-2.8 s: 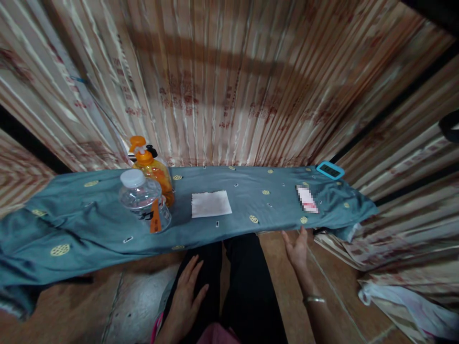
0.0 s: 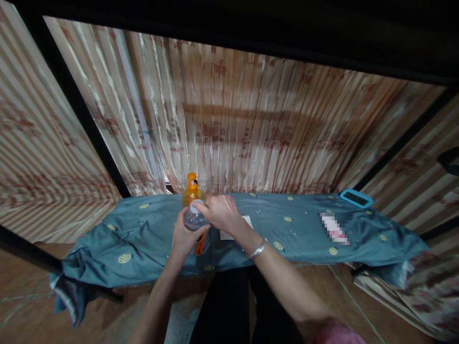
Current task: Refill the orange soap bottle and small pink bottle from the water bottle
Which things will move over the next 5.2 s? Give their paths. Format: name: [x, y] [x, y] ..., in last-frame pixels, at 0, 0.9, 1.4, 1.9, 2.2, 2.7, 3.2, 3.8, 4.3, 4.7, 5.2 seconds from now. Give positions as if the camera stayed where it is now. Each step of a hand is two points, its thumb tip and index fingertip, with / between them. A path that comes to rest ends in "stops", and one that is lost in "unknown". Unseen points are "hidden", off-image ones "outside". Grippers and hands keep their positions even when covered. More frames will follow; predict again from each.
white bottle cap: [196, 205] [194, 206] [195, 207] [193, 206] [193, 208] [195, 204] [257, 236] [273, 238] stops
right hand: [193, 204]/[204, 203] [190, 214]/[192, 207] [189, 215]/[188, 207] [187, 213]/[187, 204] [191, 215]/[190, 209] [189, 210]/[188, 204] [249, 231]/[250, 225] [269, 237]/[274, 231] [246, 220]/[253, 209] [205, 201]/[208, 191] [187, 190]/[189, 184]

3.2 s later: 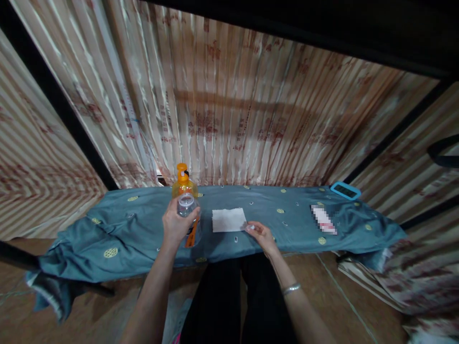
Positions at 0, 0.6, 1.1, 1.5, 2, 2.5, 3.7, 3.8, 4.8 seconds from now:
white bottle cap: [249, 227] [265, 230] stops
orange soap bottle: [185, 192] [185, 192] [185, 192] [185, 192] [181, 193] [211, 195] [231, 206] [232, 206] [235, 203]
orange pump with dip tube: [183, 172] [183, 172] [183, 172] [183, 172] [183, 174] [222, 170] [236, 182] stops
left hand: [195, 207]/[186, 198] [195, 208]/[185, 199] [196, 208]/[187, 198] [196, 207]/[187, 198] [196, 208]/[187, 198] [198, 209]/[186, 197] [200, 225]/[174, 202] [219, 234]/[216, 216] [239, 202]/[228, 189]
right hand: [242, 223]/[242, 218] [261, 229]/[266, 223] [239, 213]/[246, 201] [196, 193]/[199, 183] [177, 182]/[179, 176] [211, 179]/[213, 173] [229, 185]/[230, 180] stops

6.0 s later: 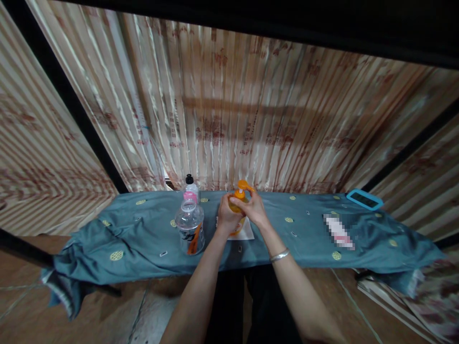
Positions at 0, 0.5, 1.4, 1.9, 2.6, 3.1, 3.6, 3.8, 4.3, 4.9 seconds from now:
orange pump with dip tube: [241, 191] [240, 191] [246, 178] [252, 168] [365, 155] [317, 228] [280, 226] [280, 227] [282, 230] [282, 230]
left hand: [243, 211]/[233, 196] [243, 210]/[233, 195] [244, 209]/[232, 195] [244, 209]/[233, 195] [243, 208]/[232, 195] [243, 207]/[232, 193] [243, 208]/[231, 192] [243, 209]/[228, 189] [240, 226]/[224, 203] [201, 231]/[182, 218]
right hand: [234, 192]/[237, 185] [234, 192]/[236, 187] [237, 182]/[237, 177] [242, 172]/[244, 169] [366, 153]/[360, 154] [305, 223]/[308, 220] [276, 229]/[280, 224] [279, 232]/[282, 224] [272, 243]/[276, 233] [237, 298]/[231, 300]

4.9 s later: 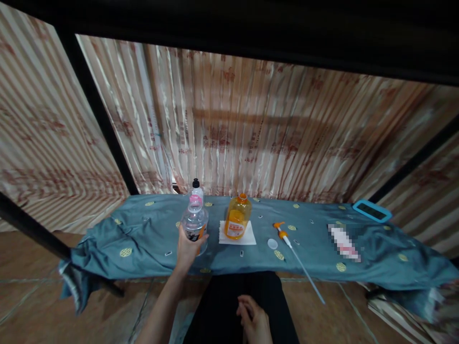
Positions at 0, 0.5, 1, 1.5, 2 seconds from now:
clear water bottle with orange label: [195, 228] [211, 243] [251, 271] [265, 263] [266, 258]
left hand: [206, 233]/[188, 219] [223, 253]/[210, 238] [252, 285]/[252, 258] [247, 214]/[238, 189] [245, 221]/[246, 202]
right hand: [238, 301]/[233, 303] [241, 287]/[231, 279] [268, 293]/[249, 288] [283, 289]/[262, 281] [283, 281]/[270, 274]

